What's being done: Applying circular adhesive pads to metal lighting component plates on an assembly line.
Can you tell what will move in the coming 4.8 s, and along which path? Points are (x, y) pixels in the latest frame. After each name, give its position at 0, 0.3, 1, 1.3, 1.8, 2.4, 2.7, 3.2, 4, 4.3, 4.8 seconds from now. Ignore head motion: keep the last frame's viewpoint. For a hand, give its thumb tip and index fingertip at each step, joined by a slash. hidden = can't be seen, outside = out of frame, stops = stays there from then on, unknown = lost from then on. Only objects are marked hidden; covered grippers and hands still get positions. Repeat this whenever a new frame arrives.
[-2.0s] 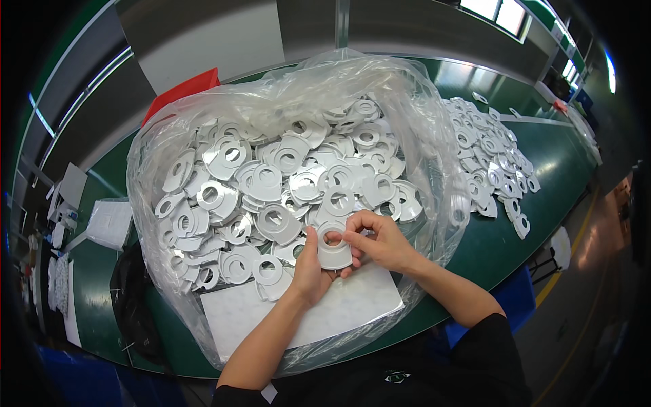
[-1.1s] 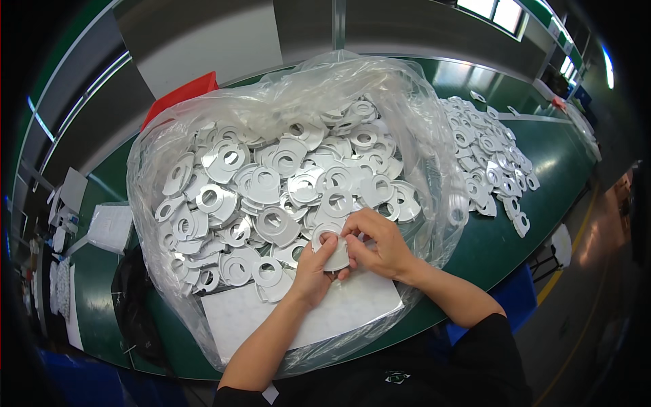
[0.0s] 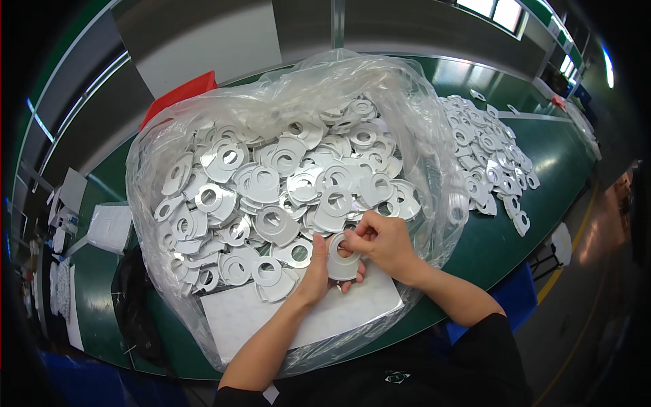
metal plate with round hole: (343, 258) (344, 259) (432, 130) hidden hidden hidden hidden hidden hidden hidden hidden
metal plate with round hole: (276, 225) (276, 225) (276, 225) (276, 222) (314, 240) (336, 243) (329, 239) (332, 242) stops
clear circular adhesive pad: hidden hidden hidden hidden hidden hidden hidden (350, 213) (331, 234) stops
left hand: (310, 231)/(358, 248) (314, 230)/(359, 252) (343, 246)/(330, 227) (289, 229)/(265, 210) (320, 238)/(315, 225) (311, 225)/(341, 233) (302, 222)/(337, 231) (305, 223)/(344, 228) (305, 224)/(346, 232) (306, 224)/(344, 232) (329, 232)/(343, 235)
right hand: (345, 236)/(360, 240) (340, 248)/(368, 240) (432, 161)/(423, 156) (375, 259)/(369, 241) (383, 296)/(378, 283) (383, 298)/(383, 288) (388, 293)/(387, 284) (367, 220)/(366, 219) (343, 231)/(343, 234) stops

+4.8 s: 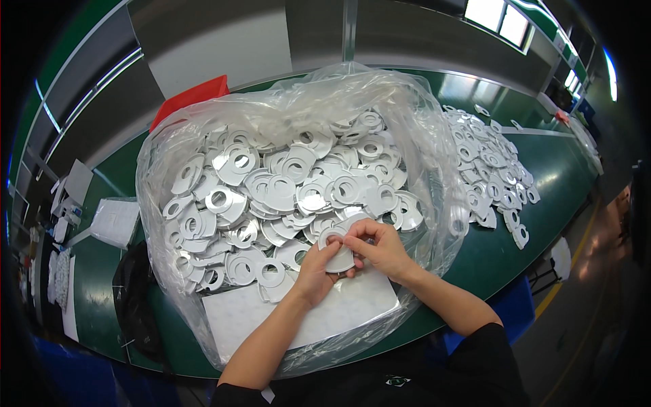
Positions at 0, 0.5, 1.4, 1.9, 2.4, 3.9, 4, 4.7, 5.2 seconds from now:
metal plate with round hole: (336, 250) (333, 250) (346, 260) (342, 257) (342, 262) hidden hidden hidden hidden
metal plate with round hole: (271, 273) (271, 273) (271, 273) (271, 273) (271, 273) (316, 261) (316, 259) (328, 246) (337, 251)
clear circular adhesive pad: (334, 241) (331, 241) (346, 251) (343, 248) (344, 253) hidden hidden hidden hidden
clear circular adhesive pad: hidden hidden hidden hidden hidden hidden hidden (353, 282) (337, 241)
left hand: (334, 239)/(347, 243) (335, 245)/(344, 239) (316, 238)/(361, 249) (304, 230)/(351, 248) (309, 228)/(353, 254) (319, 265)/(312, 258) (321, 263)/(314, 256) (299, 232)/(330, 233) (311, 233)/(347, 236)
right hand: (347, 241)/(348, 243) (353, 238)/(349, 227) (346, 242)/(365, 252) (351, 255)/(367, 247) (354, 241)/(367, 249) (360, 300)/(354, 282) (360, 299)/(354, 281) (364, 285)/(362, 281) (352, 239)/(354, 230)

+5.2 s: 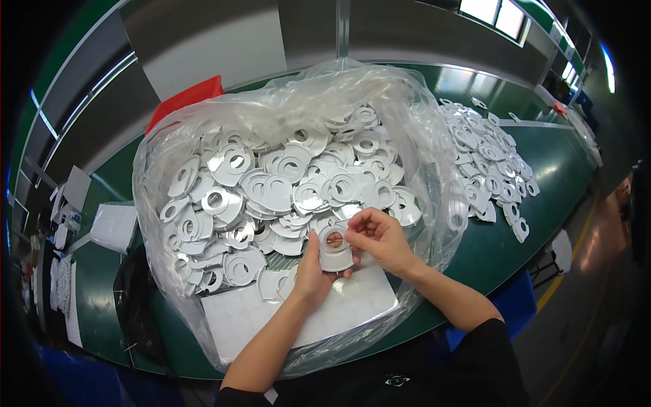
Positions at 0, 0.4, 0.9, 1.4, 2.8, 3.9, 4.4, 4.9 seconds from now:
metal plate with round hole: (335, 249) (335, 251) (335, 250) (334, 251) (346, 261) (342, 261) hidden hidden
metal plate with round hole: (289, 284) (289, 284) (289, 284) (289, 284) (289, 284) (289, 284) (298, 275) (316, 240)
clear circular adhesive pad: (335, 239) (335, 242) (334, 240) (332, 241) (347, 252) (345, 252) hidden hidden
left hand: (308, 232)/(345, 234) (309, 232)/(345, 238) (309, 231)/(345, 238) (336, 243)/(345, 241) (334, 240)/(357, 251) (311, 225)/(352, 253) (314, 285)/(291, 256) (331, 255)/(326, 222)
right hand: (349, 236)/(351, 227) (348, 239)/(351, 229) (347, 239)/(350, 231) (347, 240)/(349, 232) (353, 238)/(360, 241) (354, 240)/(363, 243) (453, 164)/(442, 163) (364, 305)/(357, 289)

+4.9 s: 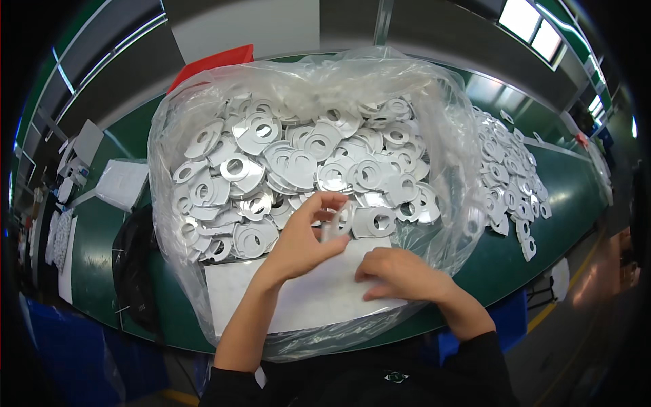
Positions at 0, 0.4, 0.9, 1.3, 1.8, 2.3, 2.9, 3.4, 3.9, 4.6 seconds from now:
metal plate with round hole: (335, 223) (350, 231) (352, 234) (352, 236) (352, 237) (352, 236) (351, 237) (352, 238) (360, 245) (356, 247)
clear circular adhesive pad: hidden hidden (382, 259) (351, 227) (351, 228) (350, 227) (348, 227) (350, 229) (358, 236) (356, 238)
left hand: (346, 241)/(345, 206) (326, 211)/(363, 217) (327, 211)/(366, 219) (329, 212)/(364, 226) (328, 212)/(364, 227) (327, 212)/(362, 228) (351, 230)/(360, 229) (354, 234)/(365, 228) (360, 229)/(376, 239) (320, 208)/(374, 241)
right hand: (370, 296)/(364, 279) (370, 305)/(366, 292) (398, 273)/(407, 268) (364, 228)/(366, 228) (365, 228)/(365, 228) (364, 229)/(366, 229) (363, 230)/(365, 229) (367, 227)/(363, 221) (368, 226)/(373, 233) (369, 239)/(381, 239)

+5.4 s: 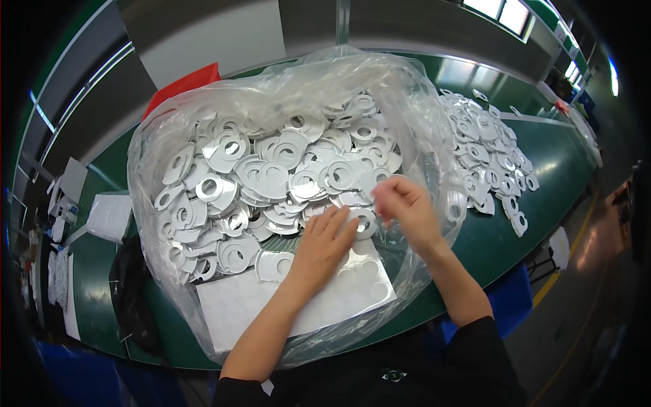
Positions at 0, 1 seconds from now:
left hand: (347, 245)/(355, 218) (289, 213)/(319, 206)
right hand: (379, 194)/(374, 195) (346, 268)/(343, 257)

